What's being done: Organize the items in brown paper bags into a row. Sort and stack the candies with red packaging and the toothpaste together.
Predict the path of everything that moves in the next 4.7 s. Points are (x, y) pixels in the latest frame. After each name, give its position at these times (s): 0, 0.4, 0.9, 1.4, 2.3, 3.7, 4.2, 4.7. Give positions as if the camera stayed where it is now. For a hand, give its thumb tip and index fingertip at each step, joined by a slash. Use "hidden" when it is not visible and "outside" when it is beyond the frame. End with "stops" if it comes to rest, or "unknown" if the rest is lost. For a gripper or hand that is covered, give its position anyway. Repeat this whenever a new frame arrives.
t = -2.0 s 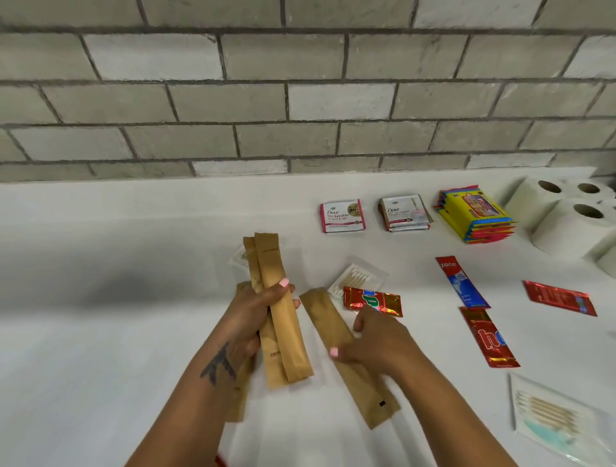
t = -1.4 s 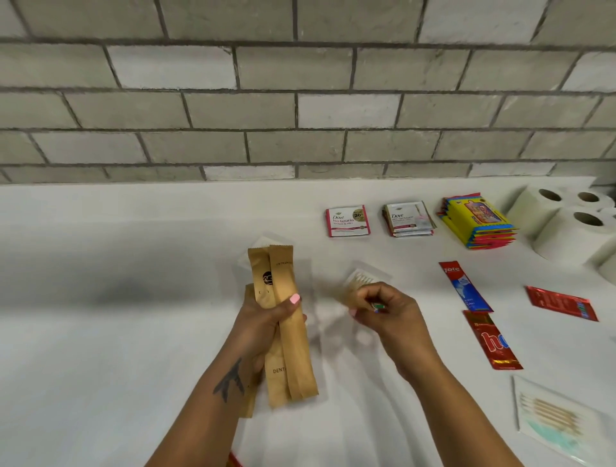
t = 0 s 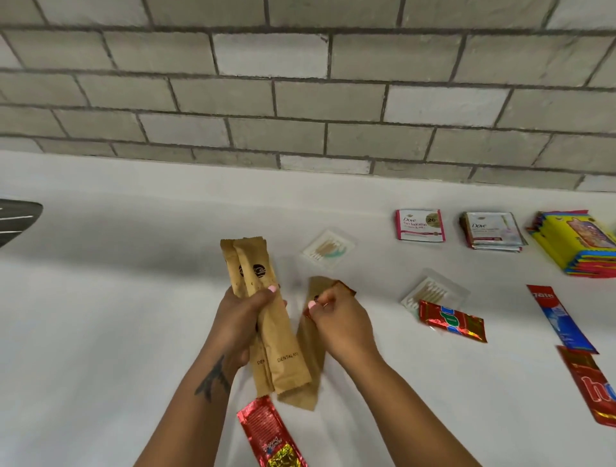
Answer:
bunch of brown paper packets: (246, 313) (242, 310) (247, 306) (349, 273) (352, 246) (349, 245) (353, 244) (354, 244)
brown paper packet: (271, 316) (266, 313) (269, 308) (357, 266) hidden hidden hidden hidden
brown paper packet: (310, 344) (324, 344) (341, 339) (373, 269) (366, 240) (372, 245) (386, 248) (387, 249)
red foil sachet: (345, 288) (345, 288) (345, 288) (345, 288) (345, 288) (345, 288) (345, 288) (349, 313)
clear cotton swab packet: (328, 248) (328, 248) (328, 248) (328, 248) (279, 255) (284, 254) stops
left hand: (276, 288)/(273, 284) (270, 285)/(266, 280) (276, 281)/(273, 277) (363, 236)/(380, 244) (329, 247)/(320, 228) (373, 279)/(357, 230) (356, 272)/(335, 245) (360, 322)/(327, 291)
right hand: (308, 301)/(314, 301) (309, 347)/(334, 305) (337, 333)/(322, 329) (347, 278)/(370, 244) (348, 233)/(372, 221) (368, 231)/(378, 221) (386, 235)/(392, 227) (454, 326)/(458, 299)

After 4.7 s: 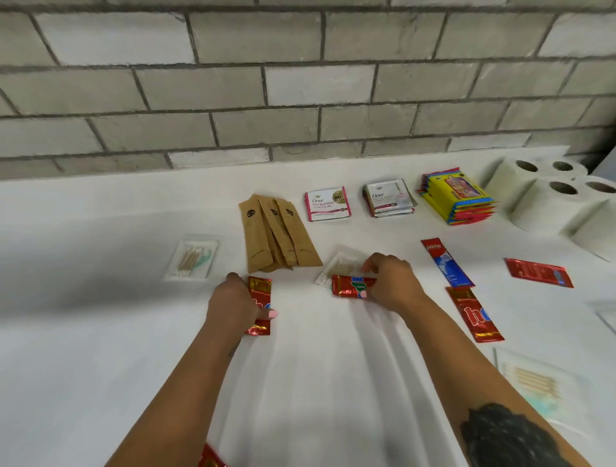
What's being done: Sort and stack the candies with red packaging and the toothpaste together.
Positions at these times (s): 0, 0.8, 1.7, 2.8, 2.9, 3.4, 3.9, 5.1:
red foil sachet: (258, 306) (351, 317) (419, 311) (466, 296) (458, 295) (460, 298) (419, 315) (268, 341)
red foil sachet: (356, 287) (383, 324) (431, 311) hidden hidden hidden hidden hidden
red foil sachet: (475, 314) hidden (456, 307) (452, 297) (446, 296) hidden hidden hidden
red foil sachet: (539, 272) (539, 272) (539, 272) (499, 264) (486, 265) (456, 300) (406, 312) (267, 331)
left hand: (278, 311)/(242, 289) (351, 294)/(363, 304) (427, 305)/(418, 294) (477, 283)/(460, 280) (470, 282)/(452, 278) (465, 277)/(469, 288) (431, 300)/(421, 295) (274, 322)/(262, 319)
right hand: (364, 293)/(365, 267) (385, 312)/(379, 294) (461, 311)/(471, 306) (539, 270)/(521, 257) (519, 261)/(502, 249) (486, 285)/(470, 266) (445, 272)/(469, 261) (299, 334)/(280, 341)

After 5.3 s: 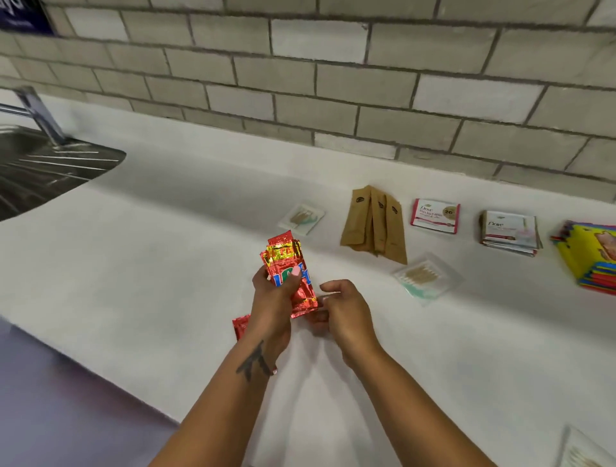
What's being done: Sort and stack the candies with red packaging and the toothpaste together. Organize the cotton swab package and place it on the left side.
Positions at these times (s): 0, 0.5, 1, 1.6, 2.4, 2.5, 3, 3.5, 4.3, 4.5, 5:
red foil sachet: (286, 276) (243, 272) (293, 295) (303, 243) (314, 191) (318, 195) (318, 200) (316, 194) stops
red foil sachet: (291, 274) (244, 270) (296, 297) hidden hidden hidden hidden hidden hidden hidden hidden
red foil sachet: (242, 328) (264, 348) (331, 268) (306, 244) (316, 190) (320, 194) (322, 198) (336, 199) stops
red and blue toothpaste sachet: hidden hidden hidden (320, 260) (310, 209) (314, 215) (311, 218) (305, 206) stops
clear cotton swab packet: (301, 219) (301, 219) (301, 219) (301, 219) (298, 223) (299, 225) (298, 231) (295, 226) (306, 231) (332, 236) (493, 305)
clear cotton swab packet: (425, 278) (425, 278) (425, 278) (425, 278) (425, 278) (425, 278) (425, 278) (425, 278) (427, 284) (434, 293) (493, 308)
left hand: (299, 267)/(286, 263) (256, 264)/(255, 260) (300, 290)/(300, 286) (306, 222)/(323, 233) (320, 181)/(313, 185) (323, 187)/(315, 188) (320, 188)/(302, 178) (311, 203)/(293, 188) (315, 250)/(300, 221) (346, 237)/(339, 229) (475, 271)/(493, 290)
right hand: (324, 298)/(317, 288) (249, 341)/(271, 311) (332, 270)/(323, 255) (317, 241)/(299, 223) (290, 217)/(295, 204) (290, 220)/(296, 209) (288, 225)/(291, 214) (302, 215)/(302, 212) (417, 279)/(465, 283) (438, 290)/(463, 291) (501, 301)/(553, 276)

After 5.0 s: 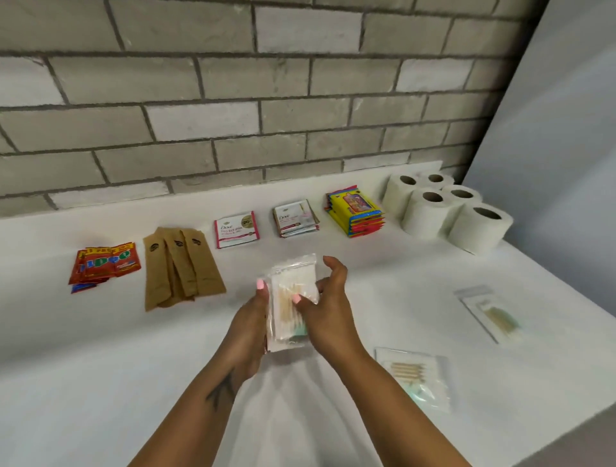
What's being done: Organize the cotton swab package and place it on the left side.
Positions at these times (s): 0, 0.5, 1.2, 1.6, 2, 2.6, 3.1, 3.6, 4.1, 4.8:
clear cotton swab packet: (287, 304) (344, 319) (356, 323) (378, 341) (405, 330) (402, 309) (407, 304) (390, 302) (122, 301) outside
clear cotton swab packet: (294, 301) (341, 317) (350, 321) hidden hidden hidden hidden hidden hidden hidden
clear cotton swab packet: (414, 377) (417, 381) (439, 379) (399, 356) (413, 331) (409, 309) hidden hidden hidden hidden
clear cotton swab packet: (491, 314) (491, 314) (491, 314) (491, 314) (491, 314) (488, 308) (406, 303) (387, 302) (125, 302) outside
left hand: (268, 278)/(288, 286) (331, 298)/(339, 304) (347, 301)/(350, 310) (373, 323)/(382, 333) (409, 317)/(404, 316) (397, 300)/(395, 293) (394, 285)/(401, 286) (399, 320)/(385, 294) (150, 308)/(142, 291) (21, 286)/(8, 294)
right hand: (295, 293)/(317, 255) (405, 380)/(410, 339) (432, 382)/(432, 361) (396, 318)/(369, 319) (404, 315)/(418, 282) (477, 322)/(490, 319) (399, 304)/(411, 291) (387, 317)/(384, 296) (168, 325)/(184, 285) (12, 312)/(4, 282)

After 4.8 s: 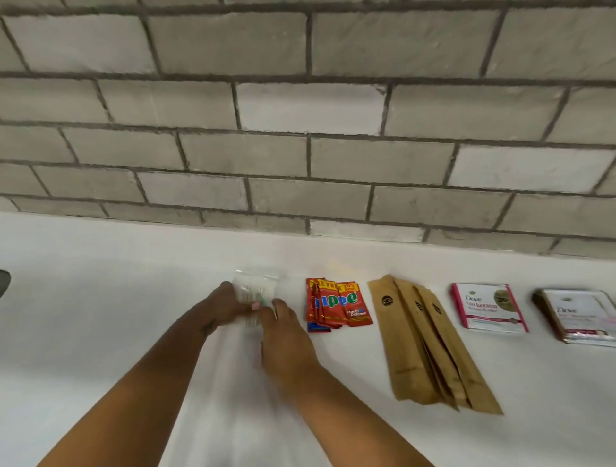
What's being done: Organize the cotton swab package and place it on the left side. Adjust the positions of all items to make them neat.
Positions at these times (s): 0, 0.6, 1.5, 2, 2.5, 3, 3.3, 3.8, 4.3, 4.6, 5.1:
clear cotton swab packet: (255, 293) (268, 296) hidden hidden hidden hidden hidden hidden hidden hidden hidden
clear cotton swab packet: (255, 293) (267, 295) hidden hidden hidden hidden hidden hidden hidden hidden hidden
left hand: (268, 308)/(251, 308) (261, 264)/(233, 250) outside outside outside outside outside outside outside outside outside
right hand: (264, 339)/(260, 302) (263, 320)/(268, 287) outside outside outside outside outside outside outside outside outside

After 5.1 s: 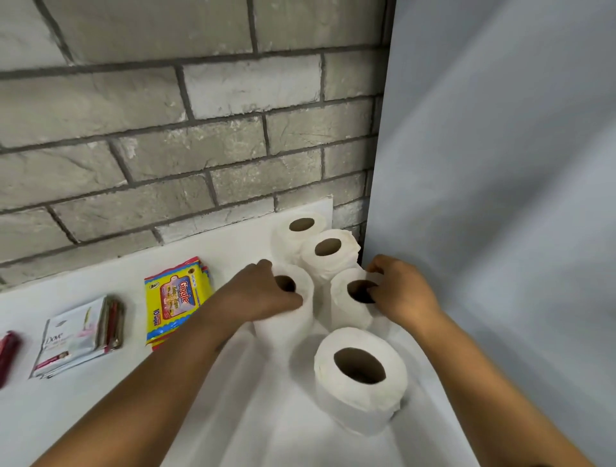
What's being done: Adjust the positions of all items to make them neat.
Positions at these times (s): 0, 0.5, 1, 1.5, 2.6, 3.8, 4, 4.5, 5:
toilet paper roll: (284, 306) (277, 262) (271, 259) stops
toilet paper roll: (359, 379) (359, 379) (367, 380) (299, 302) (295, 297) stops
stack of yellow wipe packs: (178, 299) (178, 299) (178, 299) (178, 299) (202, 323) (212, 292) (202, 292) (201, 298) (201, 298)
stack of silver Dove sachets: (77, 335) (77, 335) (77, 335) (77, 335) (77, 335) (77, 335) (77, 335) (78, 334) (104, 346)
left hand: (298, 298)/(275, 273) (290, 249)/(260, 237) (388, 410)/(370, 322) (308, 304)/(285, 260) (193, 326)/(203, 322) (219, 332)/(193, 274) (170, 332)/(147, 280) (55, 342)/(40, 346) (85, 364)/(83, 356)
right hand: (372, 285)/(364, 275) (364, 273)/(353, 260) (365, 275)/(352, 252) (362, 269)/(342, 244) (206, 318)/(203, 314) (215, 327)/(205, 274) (179, 331)/(157, 284) (83, 331)/(100, 316) (116, 349)/(116, 326)

